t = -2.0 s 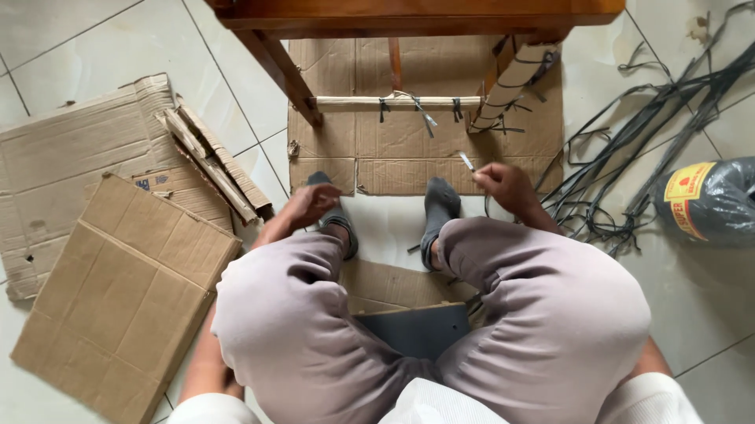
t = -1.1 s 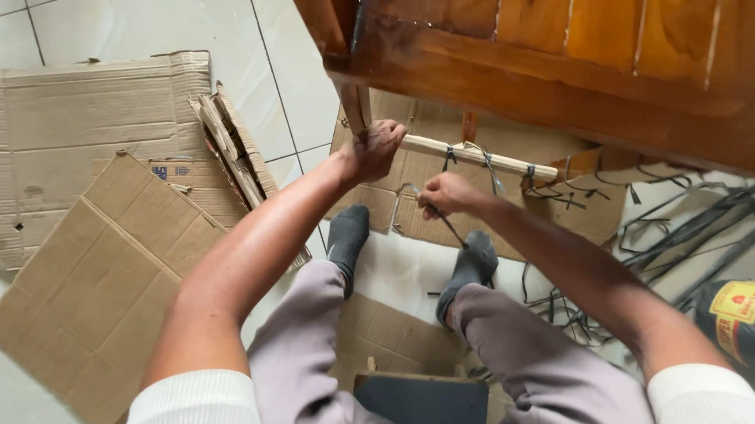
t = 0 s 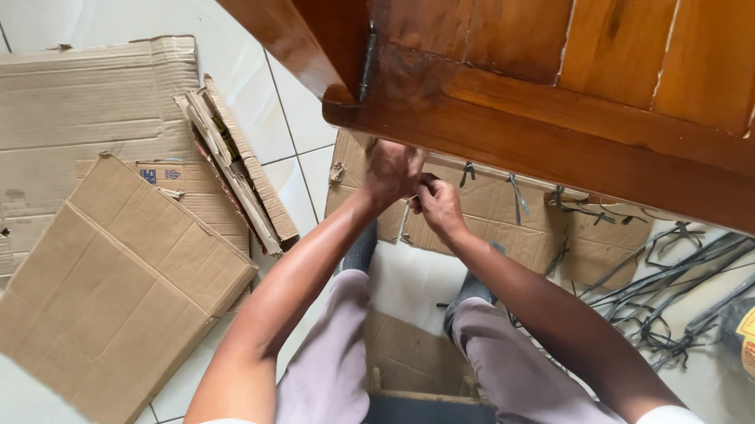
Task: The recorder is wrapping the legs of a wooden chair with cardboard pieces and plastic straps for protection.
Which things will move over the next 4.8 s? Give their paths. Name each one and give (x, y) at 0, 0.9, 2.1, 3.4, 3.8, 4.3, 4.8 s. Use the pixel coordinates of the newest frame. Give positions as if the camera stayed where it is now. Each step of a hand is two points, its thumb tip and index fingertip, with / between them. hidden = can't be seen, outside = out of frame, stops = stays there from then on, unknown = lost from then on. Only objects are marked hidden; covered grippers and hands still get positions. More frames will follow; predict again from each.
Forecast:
short black plastic strap: (416, 188) (413, 168) (414, 151) (420, 159) (417, 173) (419, 178) (418, 183)
left hand: (424, 148)/(420, 150) (412, 142)/(412, 139) (410, 154)/(415, 145) (420, 140)/(420, 141) (413, 140)/(417, 138) (418, 135)/(417, 137) (413, 151)/(403, 128)
right hand: (416, 182)/(407, 183) (413, 177)/(419, 171) (422, 145)/(423, 146) (428, 147)/(420, 154) (419, 173)/(419, 173) (420, 184)/(423, 186) (423, 170)/(422, 161)

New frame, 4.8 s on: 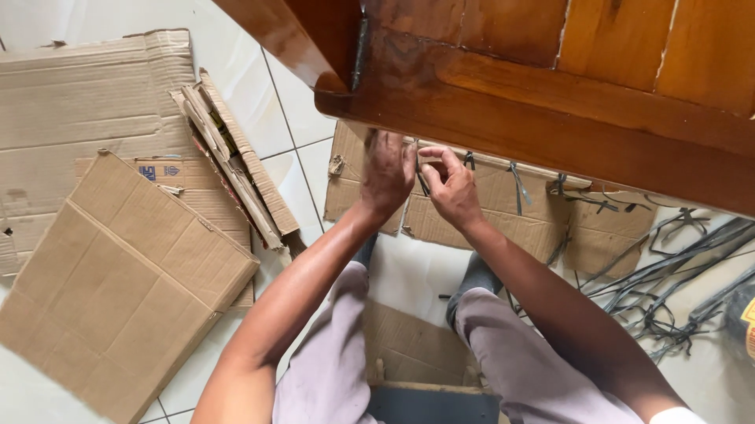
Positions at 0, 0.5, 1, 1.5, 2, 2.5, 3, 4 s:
short black plastic strap: (420, 174) (419, 165) (410, 160) (416, 147) (414, 144) (411, 142) (410, 144) (418, 151)
left hand: (415, 142)/(404, 119) (416, 137)/(413, 135) (413, 143)/(414, 134) (411, 144)/(412, 135) stops
right hand: (425, 161)/(424, 152) (420, 168)/(416, 157) (418, 156)/(416, 151) (419, 134)/(428, 123) (414, 146)/(413, 136) (415, 143)/(414, 133) (414, 141)/(415, 132) (417, 171)/(424, 173)

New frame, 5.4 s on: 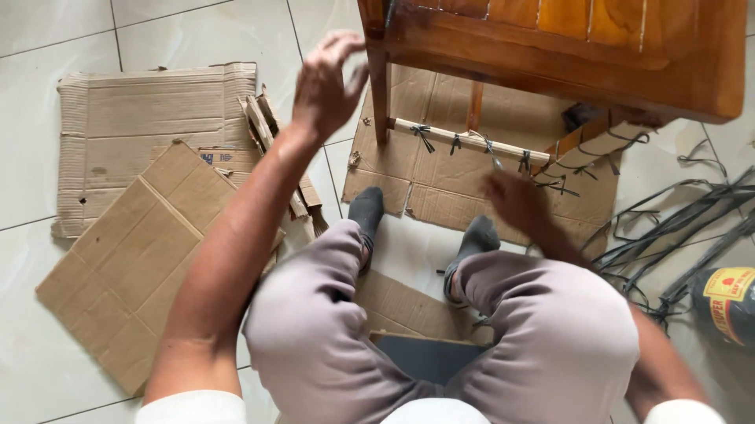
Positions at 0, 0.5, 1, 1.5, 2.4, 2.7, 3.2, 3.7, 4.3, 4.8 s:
varnished wooden chair: (549, 35) (543, 10) outside outside outside outside (479, 9) stops
curled cardboard wrapping piece: (261, 130) (261, 130) (261, 130) (261, 130) (261, 130) (261, 130) (261, 130) (261, 153) (272, 153) (261, 135)
narrow folded cardboard strip: hidden hidden hidden hidden hidden hidden hidden (250, 131) (281, 139) (296, 150)
left hand: (364, 65)/(364, 44) outside outside outside (406, 25)/outside (422, 85)/(405, 39) (348, 91)/(353, 72) (310, 220)/(307, 206) (291, 204)/(296, 201) (269, 167)/(266, 154)
right hand: (485, 185)/(486, 185) (494, 83)/outside (491, 45)/outside (510, 16)/outside (516, 37)/outside (538, 58)/(540, 6) (453, 117)/(468, 37) (374, 193)/(397, 180) (382, 197)/(391, 177) (385, 188)/(393, 169)

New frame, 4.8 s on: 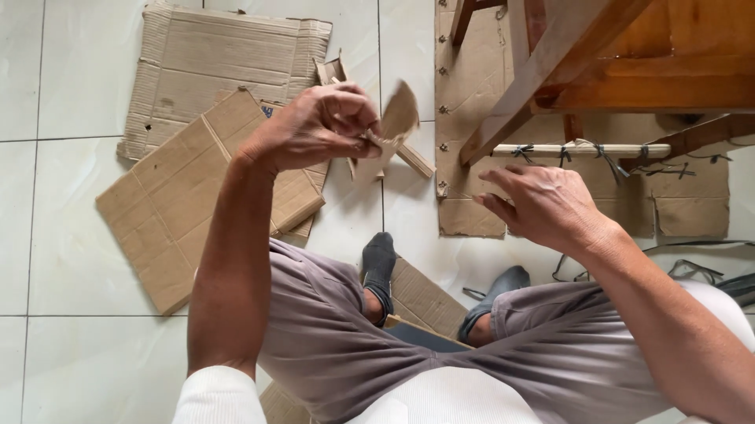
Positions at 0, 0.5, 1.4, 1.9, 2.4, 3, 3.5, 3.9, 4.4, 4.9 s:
curled cardboard wrapping piece: (393, 127) (484, 168) (496, 131) (511, 115) (510, 122) (520, 146) stops
bunch of black plastic straps: outside outside outside outside outside outside outside outside (700, 326) (748, 301)
left hand: (375, 155)/(375, 140) (471, 141)/(483, 125) (489, 101)/(501, 75) (525, 139)/(516, 95) (517, 149)/(496, 95) (510, 248)/(508, 218) (515, 288)/(527, 264) (512, 288)/(528, 264) (530, 301)/(555, 275) (520, 296)/(542, 271)
right hand: (480, 201)/(490, 180) (509, 177)/(504, 130) (510, 142)/(520, 129) (516, 143)/(523, 136) (527, 143)/(534, 134) (550, 215)/(556, 208) (516, 290)/(531, 280) (514, 284)/(527, 273) (605, 361)/(622, 387) (535, 290)/(560, 285)

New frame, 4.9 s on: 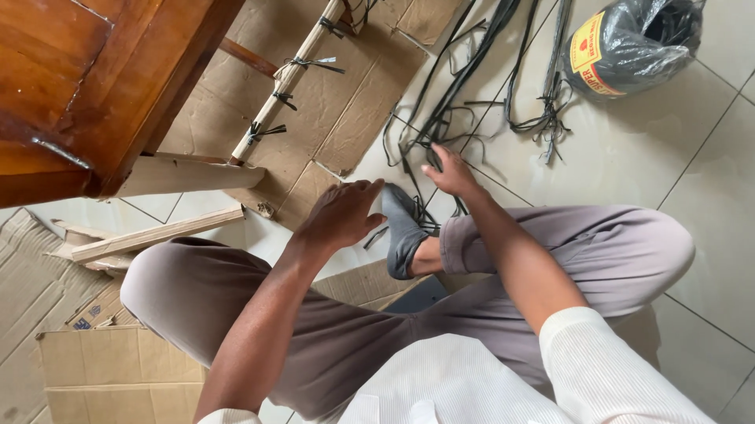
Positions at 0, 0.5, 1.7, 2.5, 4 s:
long black plastic strap: hidden (532, 110) (434, 118) (338, 134) (274, 156)
bunch of black plastic straps: (460, 88) (460, 46) stops
left hand: (384, 220)/(380, 181) (383, 216)/(378, 177) (373, 209)/(365, 173) (322, 140)/(323, 138) (240, 157)/(174, 134)
right hand: (425, 168)/(437, 141) (522, 111)/(545, 93) (433, 123)/(439, 112) (356, 136)/(347, 120) (230, 124)/(235, 113)

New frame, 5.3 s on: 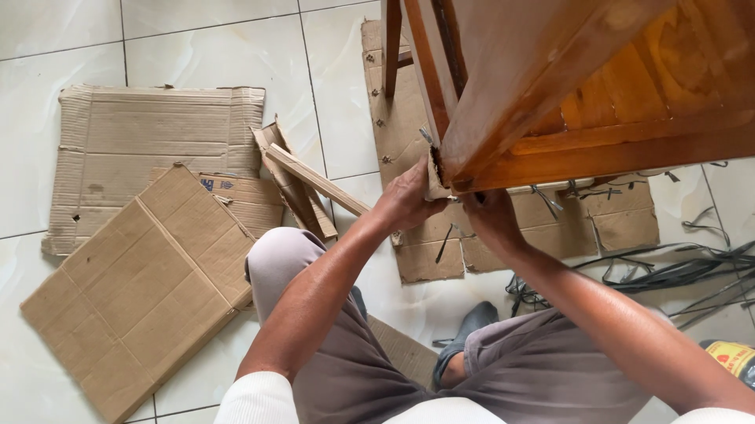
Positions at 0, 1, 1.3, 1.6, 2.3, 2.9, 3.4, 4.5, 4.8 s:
curled cardboard wrapping piece: (435, 179) (429, 189) (428, 191) (428, 193) (430, 190) (430, 188) (429, 184) stops
long black plastic strap: (446, 239) (412, 138) (407, 142) (404, 140) (393, 192) (396, 208) (410, 210) (440, 217) (434, 212)
left hand: (446, 204)/(436, 149) (415, 183)/(432, 157) (422, 153)/(434, 157) (424, 155)/(428, 160) (412, 177)/(412, 181) (408, 192)/(409, 199) (421, 199)/(419, 202) (439, 221)/(436, 218) (446, 225)/(442, 224)
right hand: (456, 184)/(461, 194) (423, 196)/(431, 175) (423, 199)/(431, 173) (422, 199)/(430, 169) (421, 200)/(427, 174) (420, 200)/(432, 172) (434, 201)/(439, 189) (440, 201)/(441, 204) (441, 198)/(431, 200)

